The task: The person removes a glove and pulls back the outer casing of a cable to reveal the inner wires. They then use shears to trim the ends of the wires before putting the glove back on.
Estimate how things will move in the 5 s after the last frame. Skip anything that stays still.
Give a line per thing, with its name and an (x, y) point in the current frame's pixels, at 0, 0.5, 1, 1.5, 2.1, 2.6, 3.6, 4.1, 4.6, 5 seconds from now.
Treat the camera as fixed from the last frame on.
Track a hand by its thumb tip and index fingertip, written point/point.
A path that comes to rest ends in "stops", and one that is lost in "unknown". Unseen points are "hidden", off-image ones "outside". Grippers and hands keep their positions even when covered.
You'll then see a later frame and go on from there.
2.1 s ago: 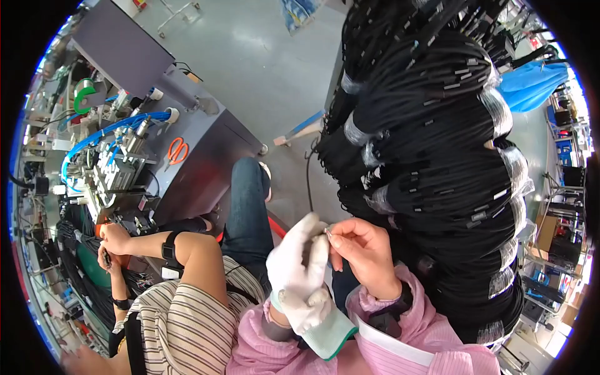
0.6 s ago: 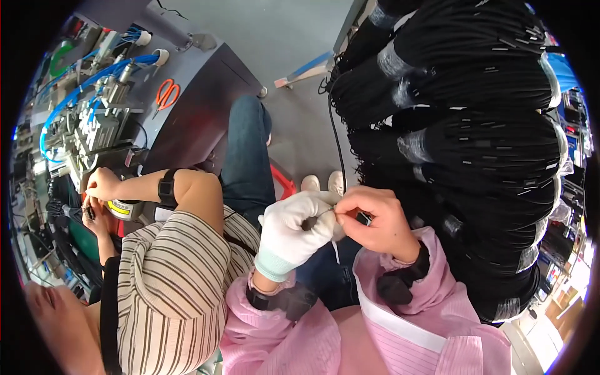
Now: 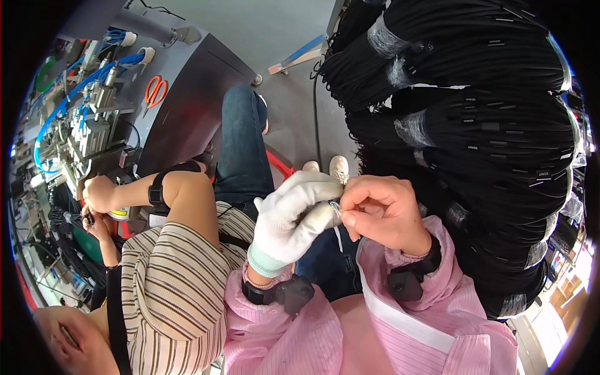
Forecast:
black cable with exposed wires: (317, 141) (308, 137) (305, 137) (315, 143) (321, 145) (329, 142) (319, 140) (319, 141) (319, 142) (325, 142)
white glove with green-trimmed cuff: hidden (284, 178) (284, 174) (291, 177) (290, 183) (294, 181) (303, 177) (303, 176) (301, 176) hidden
white work glove: (289, 220) (287, 225) (290, 224) (290, 230) (290, 231) (294, 231) (296, 231) (296, 232) (295, 231) (300, 227)
right hand: (346, 217)/(344, 216) (349, 216)/(343, 215) (350, 208)/(342, 211) (353, 202)/(346, 205) (346, 216)/(345, 214) (349, 215)/(346, 212) (347, 214)/(341, 208) (347, 209)/(340, 205) (349, 210)/(340, 206) (348, 205)/(346, 199)

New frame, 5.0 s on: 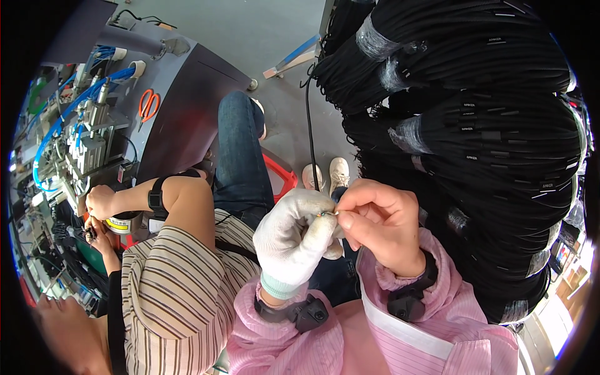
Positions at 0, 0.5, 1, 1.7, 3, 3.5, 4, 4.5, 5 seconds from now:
black cable with exposed wires: (312, 155) (323, 159) (307, 151) (298, 147) (276, 145) (275, 153) (289, 158) (286, 139) (258, 137)
white glove with green-trimmed cuff: hidden hidden hidden (256, 209) (233, 233) (232, 223) (250, 207) (266, 191) (237, 186)
white work glove: (291, 242) (296, 248) (287, 246) (269, 252) (262, 239) (259, 257) (255, 229) (268, 229) (253, 223)
left hand: (327, 220)/(326, 212) (329, 222)/(334, 213) (315, 210)/(309, 200) (300, 222)/(303, 219) (288, 206)/(287, 199) (284, 225)/(287, 212) (278, 211)/(279, 195) (300, 201)/(300, 188) (292, 192)/(277, 173)
right hand: (338, 218)/(336, 213) (346, 226)/(346, 222) (341, 215)/(341, 209) (318, 216)/(311, 212) (299, 202)/(295, 195) (302, 216)/(299, 208) (300, 215)/(303, 204) (305, 193)/(311, 189) (304, 187)/(303, 185)

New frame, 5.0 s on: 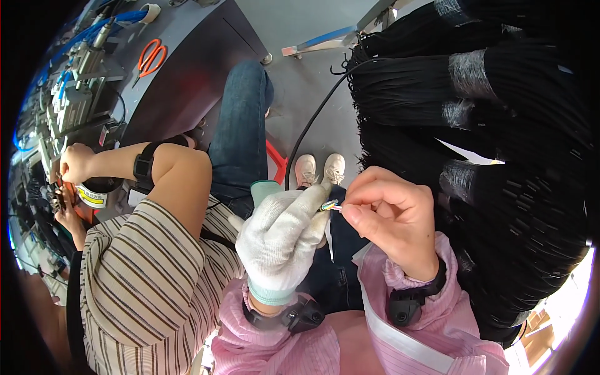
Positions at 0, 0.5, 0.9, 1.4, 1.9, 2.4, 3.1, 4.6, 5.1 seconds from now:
black cable with exposed wires: (302, 136) (300, 143) (304, 138) (319, 148) (324, 154) (323, 158) (324, 161) (322, 163) (314, 163)
white glove with green-trimmed cuff: (262, 193) (261, 197) (266, 192) (270, 205) (277, 205) (283, 206) hidden (262, 231) (254, 225)
white work glove: (278, 244) (276, 247) (283, 243) (281, 257) (283, 254) (284, 258) (288, 256) (285, 283) (274, 278)
left hand: (331, 215)/(319, 189) (326, 221)/(318, 193) (329, 214)/(325, 187) (334, 229)/(324, 200) (319, 223)/(320, 208) (324, 230)/(329, 214) (326, 232)/(326, 221) (320, 243)/(320, 232) (307, 245)/(305, 232)
right hand: (347, 212)/(345, 208) (341, 216)/(336, 212) (344, 218)/(341, 213) (331, 231)/(332, 229) (332, 229)/(336, 226) (330, 231)/(334, 228) (355, 230)/(349, 230) (333, 236)/(331, 236) (322, 234)/(323, 233)

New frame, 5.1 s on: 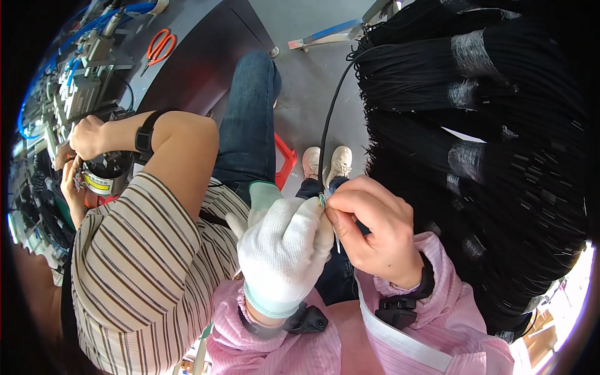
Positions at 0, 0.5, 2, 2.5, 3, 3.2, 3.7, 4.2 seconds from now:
black cable with exposed wires: (325, 129) (328, 130) (342, 97) (350, 82) (364, 92) (371, 105) (364, 105) (347, 102)
white glove with green-trimmed cuff: (262, 196) (274, 191) (333, 138) (366, 135) hidden hidden hidden hidden
white work glove: (283, 255) (283, 251) (331, 205) (367, 179) (387, 213) (392, 212) (354, 227) (347, 215)
left hand: (319, 220)/(317, 202) (330, 222)/(327, 205) (335, 165)/(341, 149) (336, 244)/(341, 228) (360, 174)/(371, 148) (366, 184)/(384, 158) (337, 183)/(333, 175) (322, 172)/(323, 158)
right hand: (335, 204)/(336, 202) (340, 211)/(341, 205) (378, 163)/(372, 160) (415, 113)/(413, 111) (394, 173)/(395, 176) (397, 182)/(399, 186) (356, 189)/(356, 192) (338, 178)/(337, 183)

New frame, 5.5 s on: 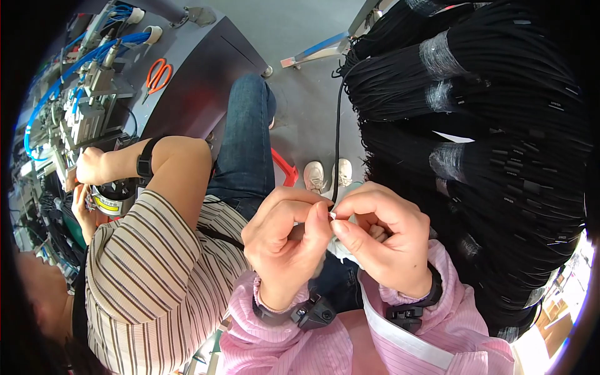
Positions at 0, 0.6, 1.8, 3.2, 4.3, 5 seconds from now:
black cable with exposed wires: (337, 145) (338, 148) (344, 149) (337, 149) (304, 113) (301, 114)
white work glove: (339, 247) (341, 247) (333, 240) (367, 179) (324, 194) hidden
left hand: (323, 203)/(318, 215) (324, 202)/(319, 213) (330, 212)/(325, 217) (324, 210)/(320, 215) (293, 171)/(288, 167) (306, 158)/(299, 162)
right hand: (336, 224)/(339, 216) (332, 224)/(339, 215) (336, 218)/(341, 217) (337, 212)/(338, 205) (305, 158)/(305, 164) (316, 159)/(318, 158)

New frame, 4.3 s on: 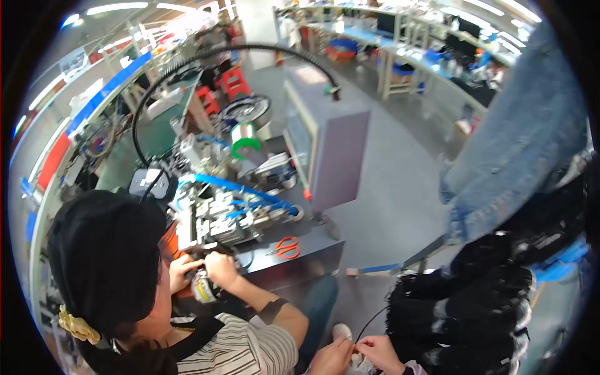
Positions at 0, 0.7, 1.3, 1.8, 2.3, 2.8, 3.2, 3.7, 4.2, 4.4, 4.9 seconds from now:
black cable with exposed wires: (368, 322) (363, 321) (363, 320) (364, 317) (371, 306) (376, 303) (378, 297) (388, 306) hidden hidden hidden
white work glove: (359, 366) hidden hidden (369, 360) (376, 344) (371, 339) (373, 338) (365, 353) hidden hidden hidden
left hand: (352, 349)/(350, 346) (359, 345)/(353, 346) (361, 346)/(355, 347) (363, 343)/(358, 343) (374, 338)/(373, 332) (365, 330)/(365, 323) (361, 329)/(362, 322) (361, 338)/(361, 332) (349, 333)/(347, 337) (367, 333)/(362, 337) (355, 338)/(350, 336)
right hand: (358, 345)/(355, 348) (362, 347)/(363, 347) (365, 347)/(368, 346) (365, 345)/(367, 345) (382, 334)/(381, 336) (370, 324)/(368, 329) (372, 322)/(368, 326) (366, 334)/(362, 336) (356, 333)/(354, 334) (369, 343)/(366, 343) (354, 342)/(352, 344)

